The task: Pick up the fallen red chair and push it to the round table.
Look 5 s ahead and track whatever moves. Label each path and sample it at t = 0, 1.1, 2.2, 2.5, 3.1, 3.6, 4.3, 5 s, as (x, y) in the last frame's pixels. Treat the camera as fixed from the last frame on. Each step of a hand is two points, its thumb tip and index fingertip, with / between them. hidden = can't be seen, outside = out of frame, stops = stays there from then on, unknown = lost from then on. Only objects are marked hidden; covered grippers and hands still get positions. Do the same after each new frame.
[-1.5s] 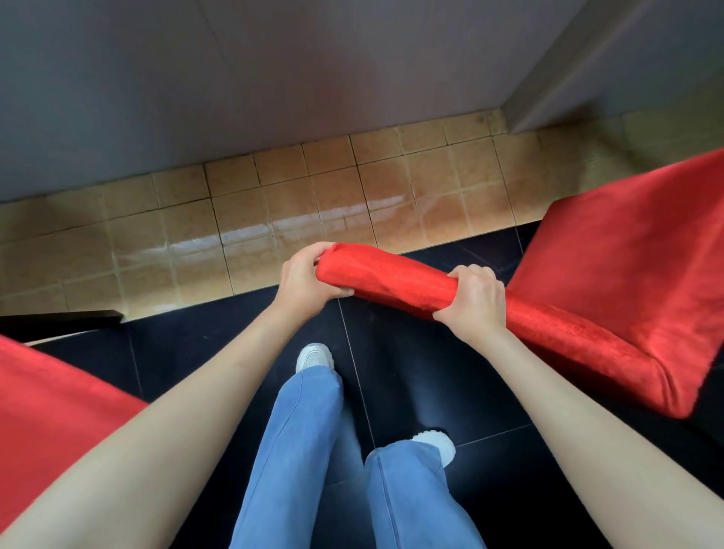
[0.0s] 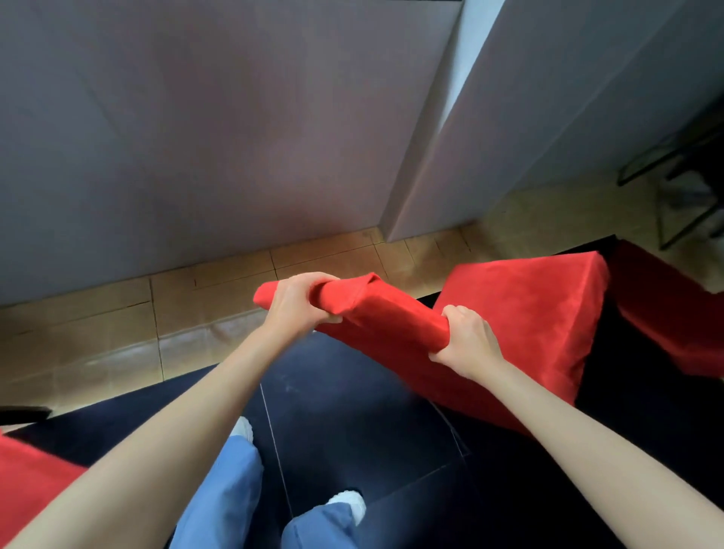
red fabric-covered chair: (475, 334) (618, 407) outside outside outside outside outside outside
left hand: (337, 323)/(341, 287) (529, 413)/(537, 351) outside outside outside outside outside outside/(507, 490)
right hand: (426, 354)/(443, 328) (625, 453)/(649, 418) outside outside outside outside outside outside

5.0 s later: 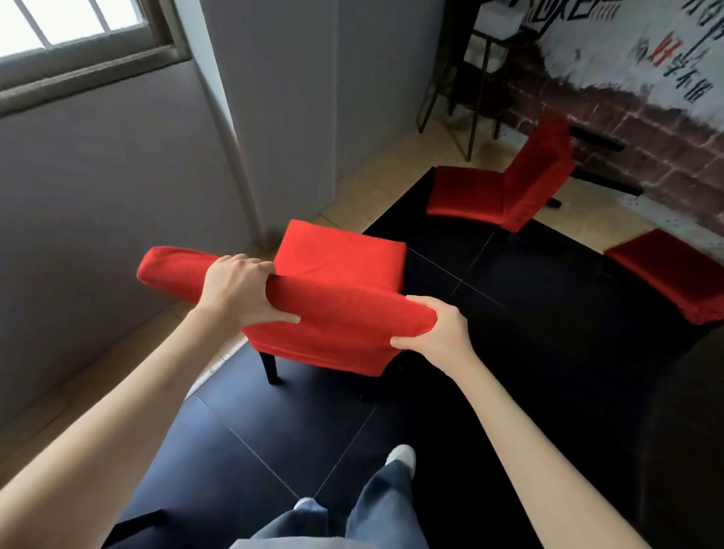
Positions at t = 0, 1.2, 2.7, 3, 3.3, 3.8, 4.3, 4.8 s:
red fabric-covered chair: (322, 303) (272, 344) (272, 344) hidden hidden hidden hidden hidden
left hand: (304, 323)/(277, 281) (421, 266)/(411, 231) (494, 110)/(487, 99) (492, 113)/(486, 104) (477, 140)/(474, 133) (459, 188)/(452, 183) (456, 212)/(440, 206) (458, 205)/(437, 208)
right hand: (388, 343)/(401, 298) (465, 302)/(484, 250) (522, 120)/(532, 112) (516, 124)/(524, 120) (502, 149)/(510, 150) (481, 194)/(492, 195) (473, 211)/(493, 209) (475, 207)/(495, 213)

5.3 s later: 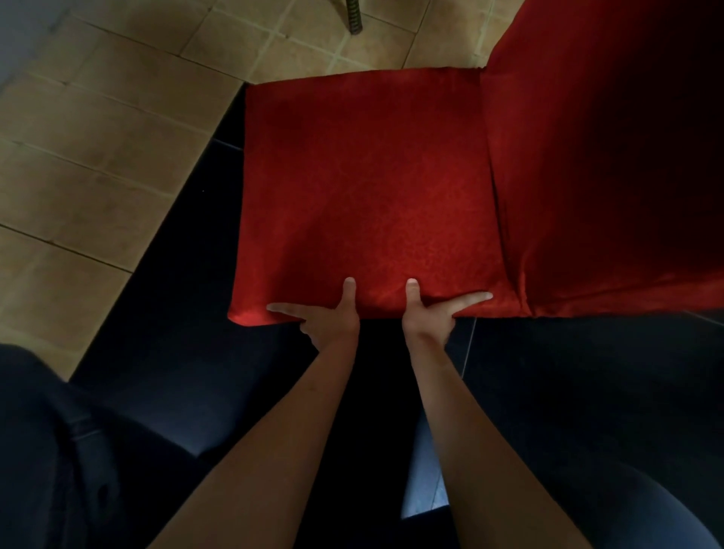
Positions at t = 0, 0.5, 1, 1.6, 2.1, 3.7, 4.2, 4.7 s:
red fabric-covered chair: (498, 187) (492, 187) (493, 188) (491, 187) (492, 193) hidden hidden (350, 411)
left hand: (350, 277)/(269, 309) (354, 272)/(277, 321) (350, 267)/(286, 318) (348, 269)/(278, 323) (345, 270)/(278, 325) unknown
right hand: (411, 275)/(493, 296) (402, 272)/(486, 320) stops

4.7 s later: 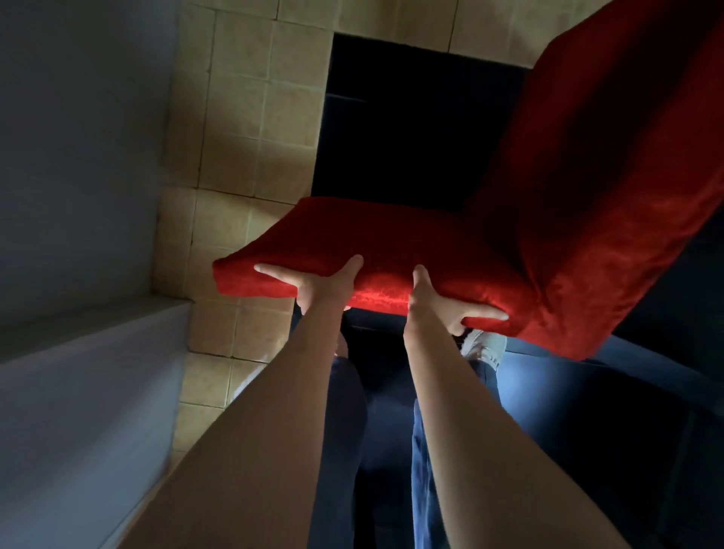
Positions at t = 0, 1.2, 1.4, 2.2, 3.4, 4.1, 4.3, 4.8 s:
red fabric-covered chair: (509, 243) (544, 149) (539, 152) (531, 141) (498, 145) (514, 139) (523, 110) (591, 63)
left hand: (358, 255)/(289, 278) (379, 173)/(275, 180) (378, 170)/(275, 179) (330, 216)/(259, 159) (299, 223)/(278, 159) (289, 202)/(281, 147) (289, 170)/(284, 108) (300, 134)/(284, 64)
right hand: (419, 265)/(485, 319) (441, 183)/(528, 234) (444, 176)/(477, 234) (407, 210)/(482, 184) (337, 233)/(359, 156) (360, 208)/(380, 176) (371, 179)/(391, 149) (403, 152)/(430, 108)

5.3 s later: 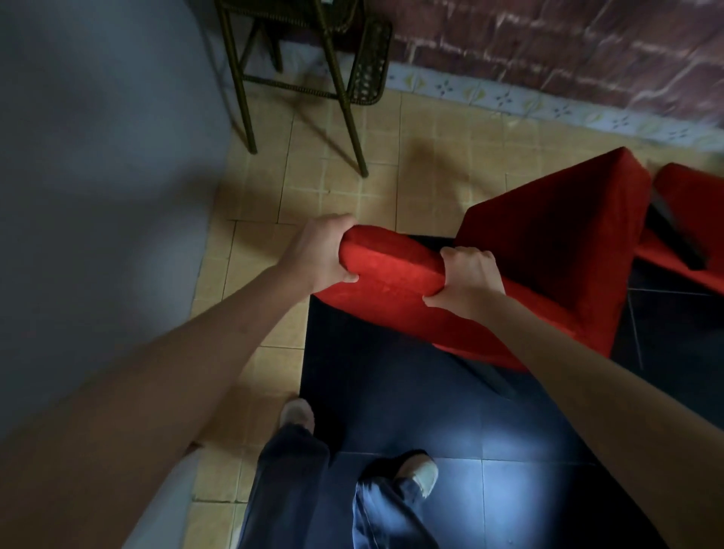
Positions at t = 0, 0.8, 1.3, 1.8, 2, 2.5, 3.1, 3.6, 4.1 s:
red fabric-covered chair: (515, 277) (677, 286) (720, 304) outside outside outside outside outside outside
left hand: (359, 284)/(356, 237) (591, 278)/(583, 200) (642, 293)/(626, 203) (674, 358)/outside outside outside outside outside outside
right hand: (423, 298)/(443, 273) (584, 306)/(620, 271) (631, 323)/(670, 291) (720, 385)/outside outside outside outside outside outside

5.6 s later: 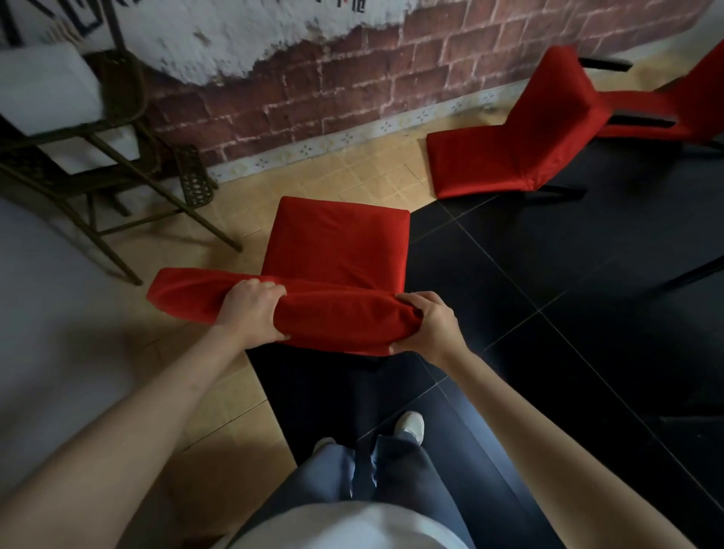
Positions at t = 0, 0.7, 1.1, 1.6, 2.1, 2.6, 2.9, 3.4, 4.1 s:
red fabric-covered chair: (317, 283) (308, 282) (255, 310) (255, 310) (255, 310) (255, 310) (255, 310) hidden hidden
left hand: (292, 338)/(283, 301) (320, 339)/(314, 284) (438, 275)/(428, 235) (519, 208)/(502, 179) (522, 118)/(508, 102) (527, 81)/(513, 73) (520, 75)/(505, 71) (495, 103)/(482, 101) (473, 175)/(455, 173)
right hand: (385, 351)/(395, 294) (390, 359)/(400, 292) (495, 321)/(499, 264) (564, 240)/(567, 203) (567, 146)/(576, 129) (565, 98)/(573, 93) (554, 87)/(560, 85) (515, 112)/(522, 112) (493, 169)/(510, 166)

